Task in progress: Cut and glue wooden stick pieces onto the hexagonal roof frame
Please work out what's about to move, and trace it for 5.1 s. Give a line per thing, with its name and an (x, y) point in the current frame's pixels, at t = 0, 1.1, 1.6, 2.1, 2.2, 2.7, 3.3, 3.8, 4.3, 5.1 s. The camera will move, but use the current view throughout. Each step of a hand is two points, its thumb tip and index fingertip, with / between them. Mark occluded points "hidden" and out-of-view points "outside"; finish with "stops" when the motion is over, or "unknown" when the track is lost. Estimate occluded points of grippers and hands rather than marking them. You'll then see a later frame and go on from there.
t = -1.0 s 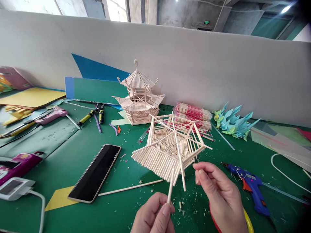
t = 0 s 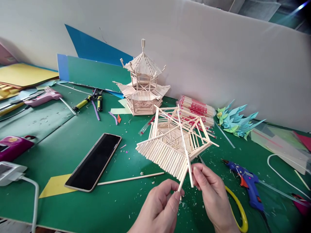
wooden stick: (180, 188) (178, 188) (178, 188) (177, 193) (176, 195) (176, 199) stops
scissors with red and yellow handles: (228, 196) (228, 196) (228, 196) (228, 196) (228, 196) (228, 196) (228, 196) (221, 189) (220, 188) (222, 185)
left hand: (185, 188)/(183, 201) (183, 179)/(185, 193) (184, 180)/(185, 192) (183, 179)/(184, 192) (184, 179)/(184, 191) stops
right hand: (194, 169)/(193, 181) (193, 167)/(192, 181) (193, 168)/(192, 181) (200, 171)/(195, 178) (207, 174)/(202, 176) (252, 195)/(255, 192) (247, 187)/(252, 187) (227, 198)/(227, 194) (224, 197)/(224, 191) (228, 193)/(226, 189)

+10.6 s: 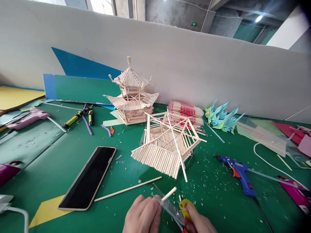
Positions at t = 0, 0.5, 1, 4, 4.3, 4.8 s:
wooden stick: hidden hidden (162, 201) (163, 199) (159, 199) (144, 199)
short wooden stick piece: hidden hidden (172, 192) (183, 200) (181, 196) (177, 191)

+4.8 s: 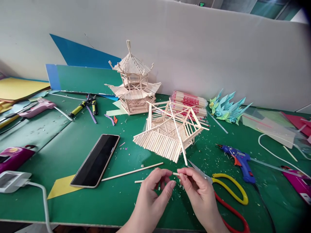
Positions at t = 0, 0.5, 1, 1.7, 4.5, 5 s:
short wooden stick piece: (177, 174) (177, 175) (177, 178) (179, 190) (161, 163) (160, 168)
left hand: (173, 180)/(173, 177) (176, 175)/(173, 182) (176, 179)/(174, 190) (182, 188)/(178, 195) (162, 165)/(162, 169) (161, 170)/(161, 172)
right hand: (182, 177)/(178, 176) (181, 173)/(177, 171) (178, 171)/(178, 177) (194, 175)/(192, 177) unknown

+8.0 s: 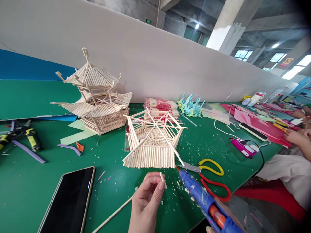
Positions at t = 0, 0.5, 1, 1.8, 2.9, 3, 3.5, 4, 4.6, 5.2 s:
short wooden stick piece: (163, 181) (164, 179) (165, 178) (183, 185) (181, 176) (180, 175) (183, 184) (186, 180) (182, 180) (181, 180)
blue hot glue gun: hidden hidden hidden (209, 147) (209, 147) (209, 147) (208, 146) (217, 146) (218, 164) (213, 165)
left hand: (165, 182)/(165, 186) (167, 180)/(166, 184) (167, 179)/(166, 184) (184, 183)/(184, 193) (185, 179)/(185, 191) (184, 179)/(184, 191) (186, 187)/(186, 198) (185, 183)/(189, 192) (182, 185)/(186, 190) (180, 186)/(184, 191)

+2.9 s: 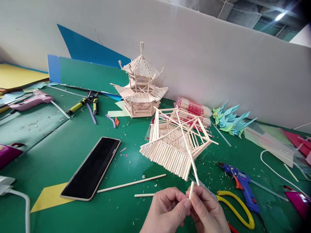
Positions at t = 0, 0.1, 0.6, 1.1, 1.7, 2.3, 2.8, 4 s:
short wooden stick piece: (191, 192) (190, 191) (190, 202) (194, 199) (190, 195) (189, 196) (189, 196) (185, 198)
blue hot glue gun: (241, 180) (241, 180) (240, 176) (255, 183) (249, 208) (241, 205) (242, 204) hidden
left hand: (195, 199)/(190, 211) (194, 198)/(189, 211) (192, 207)/(188, 218) (192, 202)/(193, 214) (188, 201)/(191, 209) (185, 201)/(189, 209) (185, 201)/(189, 209) (182, 207)/(184, 219)

